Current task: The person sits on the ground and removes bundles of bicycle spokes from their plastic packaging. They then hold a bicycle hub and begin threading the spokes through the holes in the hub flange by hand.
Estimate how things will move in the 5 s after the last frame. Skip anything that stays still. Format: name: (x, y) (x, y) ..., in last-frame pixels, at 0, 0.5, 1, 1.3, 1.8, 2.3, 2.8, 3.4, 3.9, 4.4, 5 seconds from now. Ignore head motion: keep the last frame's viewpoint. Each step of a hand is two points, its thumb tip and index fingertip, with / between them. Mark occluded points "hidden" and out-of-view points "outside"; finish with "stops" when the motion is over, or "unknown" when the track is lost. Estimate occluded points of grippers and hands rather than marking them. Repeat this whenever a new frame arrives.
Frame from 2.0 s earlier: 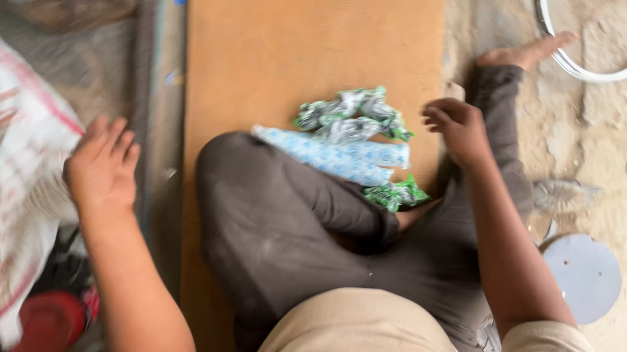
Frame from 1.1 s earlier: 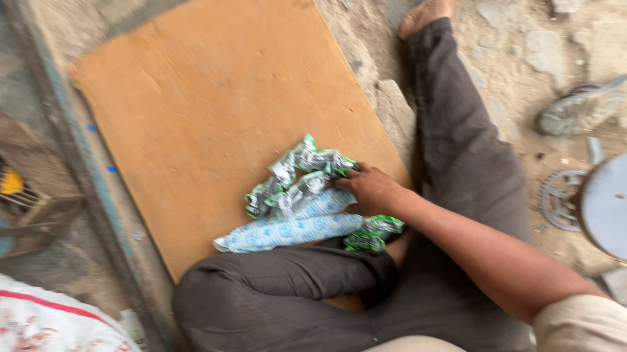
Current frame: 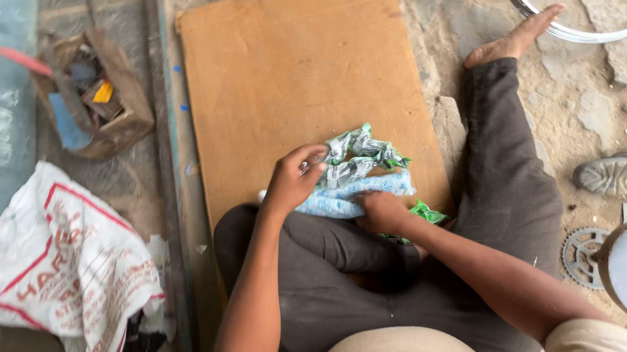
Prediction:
blue-printed white plastic packet: (328, 206) (368, 200) (332, 172) (288, 151) (352, 198) (343, 193) (387, 225) (395, 225) (384, 225) (386, 237) (381, 203)
left hand: (320, 164)/(319, 151) (368, 229)/(371, 180) (349, 179)/(348, 169) (269, 132)/(284, 132) (345, 219)/(357, 225) (374, 196)/(369, 196) (406, 239)/(399, 220) (411, 239)/(393, 224) (404, 230)/(391, 222) (400, 247)/(385, 236) (378, 217)/(377, 197)
right hand: (359, 220)/(358, 201) (391, 207)/(366, 173) (356, 146)/(352, 137) (372, 168)/(358, 174) (371, 174)/(367, 175) (332, 185)/(356, 181) (367, 184)/(383, 206) (388, 173)/(402, 196) (376, 175)/(390, 184) (372, 191)/(391, 202) (382, 156)/(393, 176)

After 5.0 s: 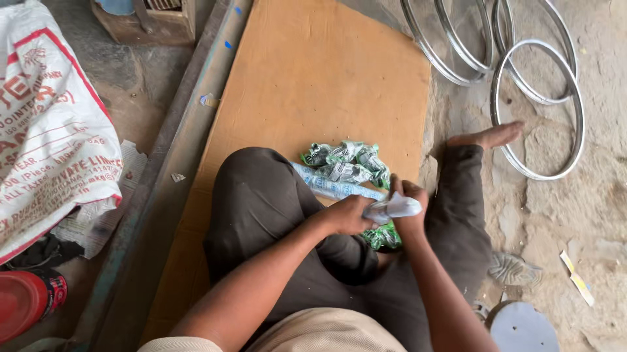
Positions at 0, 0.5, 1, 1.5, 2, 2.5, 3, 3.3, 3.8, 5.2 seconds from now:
blue-printed white plastic packet: (390, 208) (345, 182) (357, 187) (382, 197) (381, 136) (356, 116) (372, 143) (351, 170) (303, 154) (341, 145)
bundle of metal spokes: (394, 207) (348, 154) (308, 130) (264, 127) (87, 110) (125, 82) (226, 179) (282, 283) (371, 276) (312, 295)
clear plastic sleeve: (394, 207) (348, 154) (308, 130) (264, 127) (87, 110) (125, 82) (226, 179) (282, 283) (371, 276) (312, 295)
left hand: (373, 223)/(377, 206) (367, 158)/(361, 161) (281, 96)/(289, 106) (212, 89)/(226, 100) (25, 68)/(40, 81) (79, 43)/(88, 54) (231, 105)/(249, 109) (337, 273)/(338, 262) (359, 300)/(354, 292) (331, 150)/(326, 152)
right hand: (392, 175)/(393, 195) (356, 167)/(353, 182) (371, 207)/(365, 204) (426, 243)/(418, 246) (411, 131)/(406, 129) (399, 89)/(393, 97) (436, 162)/(427, 157) (420, 192)/(432, 183) (299, 178)/(309, 151) (332, 181)/(336, 178)

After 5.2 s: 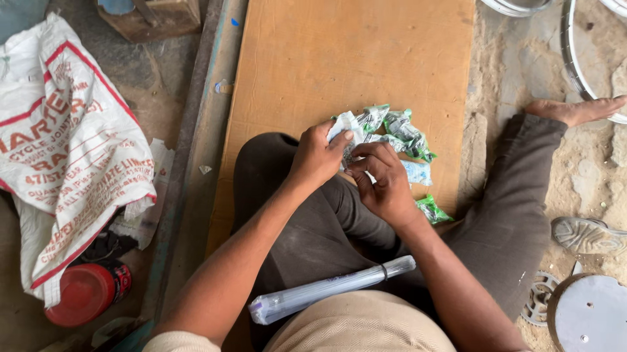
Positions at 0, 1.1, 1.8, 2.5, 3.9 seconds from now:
blue-printed white plastic packet: (348, 135) (324, 139) (333, 193) (330, 226) (545, 245)
left hand: (350, 132)/(346, 134) (326, 124)/(331, 122) (336, 181)/(357, 166) (331, 234)/(356, 205) (366, 207)/(368, 191)
right hand: (349, 169)/(353, 166) (336, 172)/(341, 154) (351, 217)/(346, 212) (356, 238)/(351, 239) (572, 248)/(563, 238)

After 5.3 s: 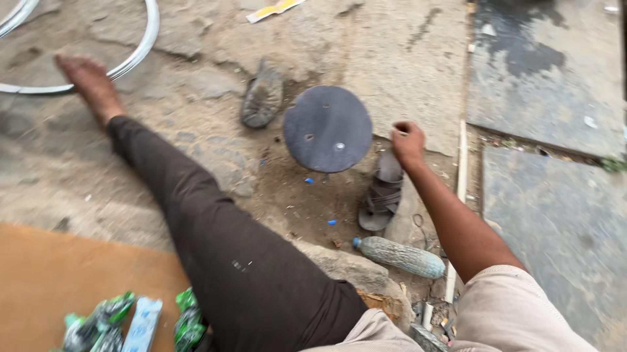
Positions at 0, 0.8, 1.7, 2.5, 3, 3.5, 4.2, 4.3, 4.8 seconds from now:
left hand: (173, 336)/(182, 303) outside outside outside outside outside outside outside outside
right hand: (394, 130)/(395, 126) outside outside outside outside outside outside outside outside

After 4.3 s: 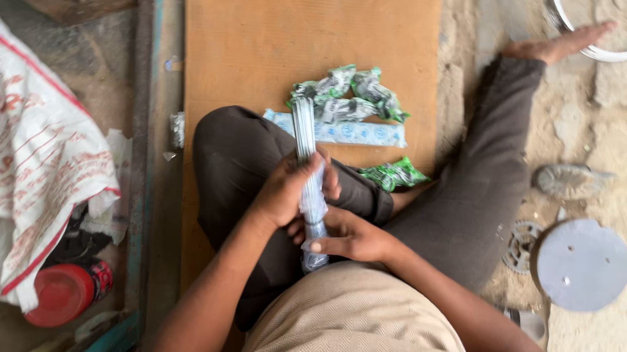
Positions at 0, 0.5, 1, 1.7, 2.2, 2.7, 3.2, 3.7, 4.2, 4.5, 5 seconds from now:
bundle of metal spokes: (311, 183) (314, 173) (337, 190) (337, 198) (341, 198) (369, 201) (371, 209) (342, 218) (353, 181) (337, 200) (345, 191)
clear plastic sleeve: (313, 210) (315, 202) (332, 203) (332, 210) (338, 204) (364, 206) (368, 212) (343, 218) (349, 189) (327, 206) (330, 185)
black rubber band: hidden (316, 214) (334, 202) (336, 201) (343, 202) (354, 215) (361, 218) hidden hidden hidden hidden
left hand: (314, 156)/(328, 163) (287, 138)/(326, 136) (335, 226)/(343, 175) (336, 223)/(335, 171) (339, 225)/(339, 172) (342, 245)/(345, 184) (337, 254)/(344, 203) (298, 256)/(314, 219) (332, 222)/(346, 178) (287, 187)/(317, 174) (285, 144)/(302, 133)
right hand: (311, 248)/(298, 234) (317, 225)/(314, 215) (349, 204)/(348, 196) (346, 204)/(345, 202) (357, 200)/(355, 200) (391, 186)/(411, 183) (436, 156)/(465, 157) outside (422, 149)/(400, 131) (403, 123)/(394, 123) (384, 242)/(364, 223)

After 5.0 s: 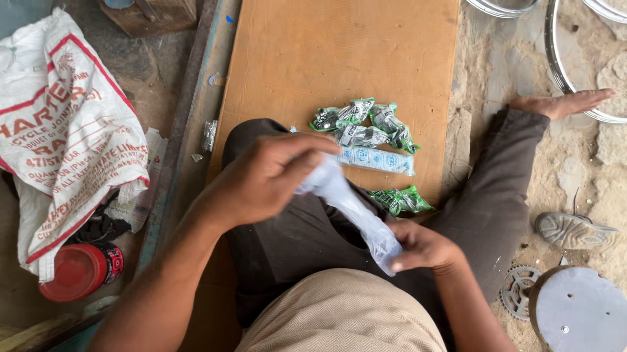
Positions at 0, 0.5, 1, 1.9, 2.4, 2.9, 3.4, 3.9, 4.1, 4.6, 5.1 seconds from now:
bundle of metal spokes: (358, 215) (374, 192) (404, 174) (349, 208) (356, 216) (353, 215) (363, 216) (362, 221) (355, 222) (349, 248) (327, 255)
clear plastic sleeve: (348, 203) (241, 15) (173, 91) (157, 97) stops
black rubber band: hidden (345, 159) (356, 156) (381, 148) (389, 159) (385, 161) (402, 170) (404, 176) (403, 190) (393, 239) (387, 223)
left hand: (319, 160)/(333, 153) outside (121, 115)/(70, 100) (376, 183)/(387, 176) (376, 188)/(392, 182) (378, 198)/(388, 185) (390, 197)/(393, 200) (389, 203)/(393, 207) (383, 212)/(389, 199) (371, 258)/(379, 229) (354, 242)/(367, 231)
right hand: (390, 267)/(372, 247) (390, 249)/(389, 242) (404, 225)/(403, 227) (396, 160)/(397, 147) (397, 168)/(401, 159) (398, 170)/(401, 162) (416, 179)/(418, 180) (436, 189)/(432, 190) (423, 217)/(437, 214) (405, 209)/(418, 208) (397, 245)/(404, 232)

